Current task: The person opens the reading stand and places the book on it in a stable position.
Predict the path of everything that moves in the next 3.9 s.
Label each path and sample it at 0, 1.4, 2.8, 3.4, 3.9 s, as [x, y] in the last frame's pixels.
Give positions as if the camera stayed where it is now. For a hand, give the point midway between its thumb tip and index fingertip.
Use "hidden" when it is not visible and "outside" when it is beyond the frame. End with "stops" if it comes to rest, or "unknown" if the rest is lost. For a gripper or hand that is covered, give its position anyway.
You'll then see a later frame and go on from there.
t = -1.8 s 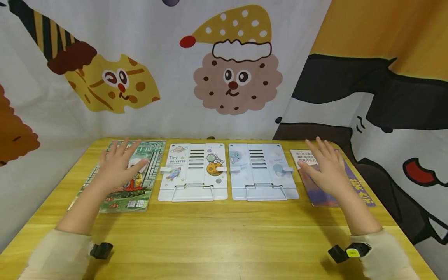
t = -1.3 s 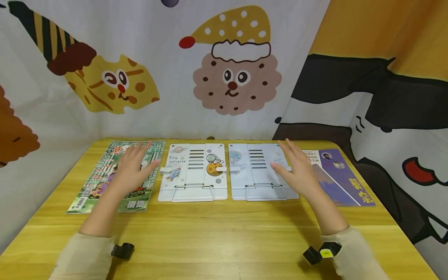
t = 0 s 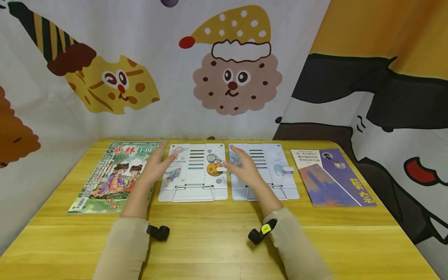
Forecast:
left hand: [172, 146] [176, 162] [175, 156] [176, 158] [177, 162]
right hand: [227, 153] [220, 167] [222, 158] [221, 161] [220, 164]

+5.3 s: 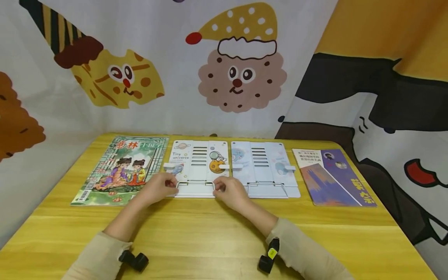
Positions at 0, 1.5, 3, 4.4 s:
white cartoon reading stand: [198, 168] [198, 168] [198, 161] [190, 163]
left hand: [178, 190] [176, 153] [176, 142] [177, 127]
right hand: [215, 189] [225, 155] [224, 147] [208, 171]

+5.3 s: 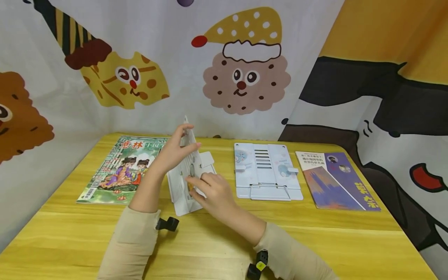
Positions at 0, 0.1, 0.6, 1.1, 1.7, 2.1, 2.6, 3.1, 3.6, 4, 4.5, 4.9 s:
left hand: [198, 134] [197, 134] [194, 138] [185, 136] [184, 136] [183, 137] [195, 140] [202, 141] [195, 124] [204, 121] [203, 125] [192, 127]
right hand: [189, 186] [187, 188] [198, 185] [203, 188] [203, 187] [203, 186] [203, 185] [203, 185] [202, 178] [190, 178] [196, 176] [220, 170]

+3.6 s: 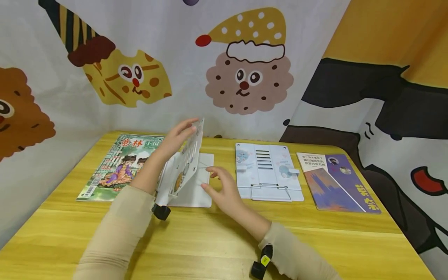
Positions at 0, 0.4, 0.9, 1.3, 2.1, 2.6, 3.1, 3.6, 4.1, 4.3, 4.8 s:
white cartoon reading stand: [187, 167] [187, 165] [188, 167] [195, 171] [199, 163] [201, 157] stops
left hand: [198, 123] [207, 120] [205, 124] [194, 126] [180, 126] [179, 123] [167, 122] [134, 134] [104, 149] [96, 155] [102, 167]
right hand: [204, 178] [192, 178] [199, 175] [222, 169] [235, 138] [234, 129] [234, 137] [191, 163] [162, 180] [156, 183] [151, 187]

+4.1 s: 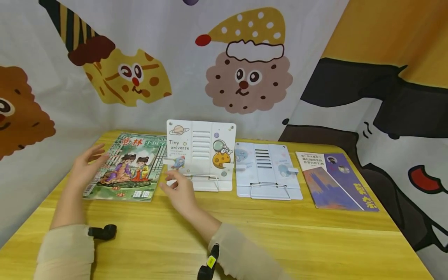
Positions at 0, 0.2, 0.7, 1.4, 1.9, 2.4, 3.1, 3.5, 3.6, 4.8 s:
green illustrated magazine: [127, 166] [127, 166] [126, 166] [121, 166] [118, 160] [107, 152] [117, 120] [154, 102] [156, 101] [196, 109]
left hand: [104, 148] [96, 154] [102, 166] [99, 168] [85, 165] [71, 163] [76, 137] [111, 123] [113, 123] [163, 122]
right hand: [162, 179] [157, 182] [151, 186] [149, 191] [148, 190] [144, 184] [164, 156] [195, 136] [197, 134] [227, 130]

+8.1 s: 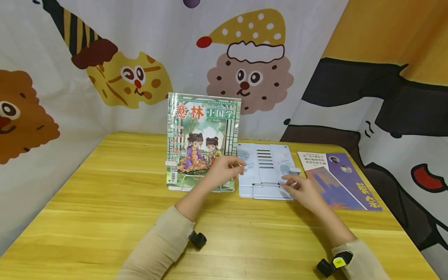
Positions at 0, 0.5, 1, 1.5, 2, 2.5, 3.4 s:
left hand: [246, 168] [255, 187] [257, 190] [257, 189] [258, 191] [260, 193] [260, 166]
right hand: [284, 183] [286, 187] [288, 190] [289, 190] [289, 193] [292, 194] [298, 167]

